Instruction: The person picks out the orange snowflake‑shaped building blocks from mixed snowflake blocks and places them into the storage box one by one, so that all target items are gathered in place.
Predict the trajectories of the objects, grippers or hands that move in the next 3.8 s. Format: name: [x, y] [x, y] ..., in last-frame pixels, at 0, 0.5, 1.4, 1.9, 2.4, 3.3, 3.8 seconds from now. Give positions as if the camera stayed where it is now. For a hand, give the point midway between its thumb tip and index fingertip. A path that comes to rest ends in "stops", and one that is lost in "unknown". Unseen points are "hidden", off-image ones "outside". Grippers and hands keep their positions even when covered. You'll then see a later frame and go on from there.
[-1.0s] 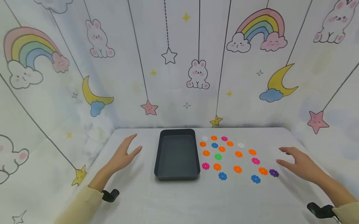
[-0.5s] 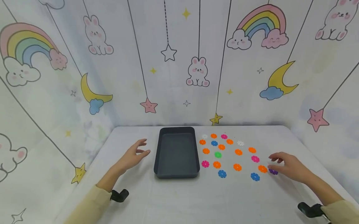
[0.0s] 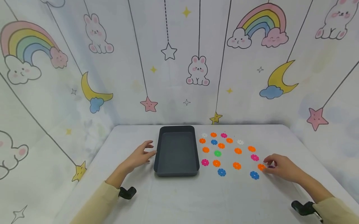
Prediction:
orange snowflake block: [262, 167] [262, 167] [242, 159] [221, 157] [203, 158] [178, 162] [168, 163]
right hand: [265, 168] [265, 169] [245, 159] [224, 157] [206, 158] [181, 161] [170, 163]

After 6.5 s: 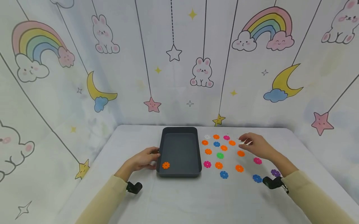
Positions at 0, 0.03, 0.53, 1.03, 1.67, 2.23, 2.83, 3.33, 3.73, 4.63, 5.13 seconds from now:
orange snowflake block: [254, 152] [254, 152] [254, 152] [255, 152] [256, 151] [248, 147] [231, 146] [213, 149] [195, 158] [177, 165] [176, 166]
right hand: [240, 144] [242, 144] [257, 148] [258, 153] [260, 151] [252, 147] [235, 146] [217, 150] [199, 158] [180, 164] [178, 165]

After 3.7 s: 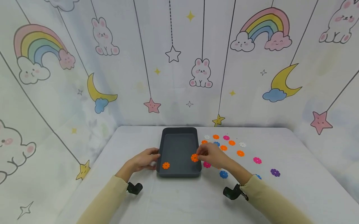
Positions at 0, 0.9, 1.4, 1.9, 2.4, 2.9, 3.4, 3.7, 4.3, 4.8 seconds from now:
orange snowflake block: [195, 158] [177, 165] stops
right hand: [198, 157] [179, 164] [178, 165] [187, 161] [209, 155] [233, 148] [243, 152] stops

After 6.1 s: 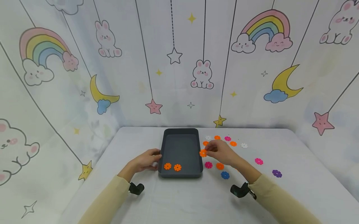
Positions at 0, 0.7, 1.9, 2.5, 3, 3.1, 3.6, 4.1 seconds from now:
orange snowflake block: [203, 153] [184, 157] [174, 158] stops
right hand: [207, 153] [187, 157] [178, 158] [183, 156] [204, 153] [210, 153] [236, 155] [243, 168]

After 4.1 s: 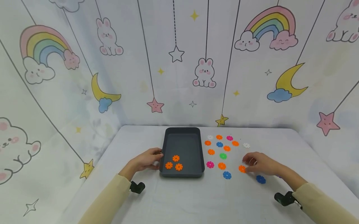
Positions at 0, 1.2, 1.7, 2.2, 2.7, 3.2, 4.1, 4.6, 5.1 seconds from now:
orange snowflake block: [243, 169] [236, 163] [217, 155] [198, 153] [186, 157] stops
right hand: [246, 168] [238, 162] [220, 155] [201, 153] [188, 156] [187, 157] [188, 156] [203, 151] [231, 141]

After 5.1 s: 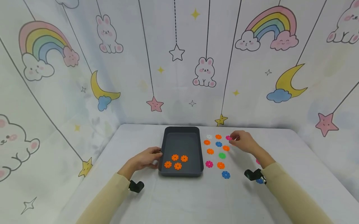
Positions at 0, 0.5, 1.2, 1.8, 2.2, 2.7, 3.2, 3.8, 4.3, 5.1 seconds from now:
orange snowflake block: [234, 143] [234, 143] [234, 143] [230, 142] [220, 144] [202, 152] [190, 163] [188, 165] stops
right hand: [231, 140] [238, 142] [238, 143] [234, 141] [223, 143] [205, 151] [192, 161] [189, 164] [190, 162] [221, 149]

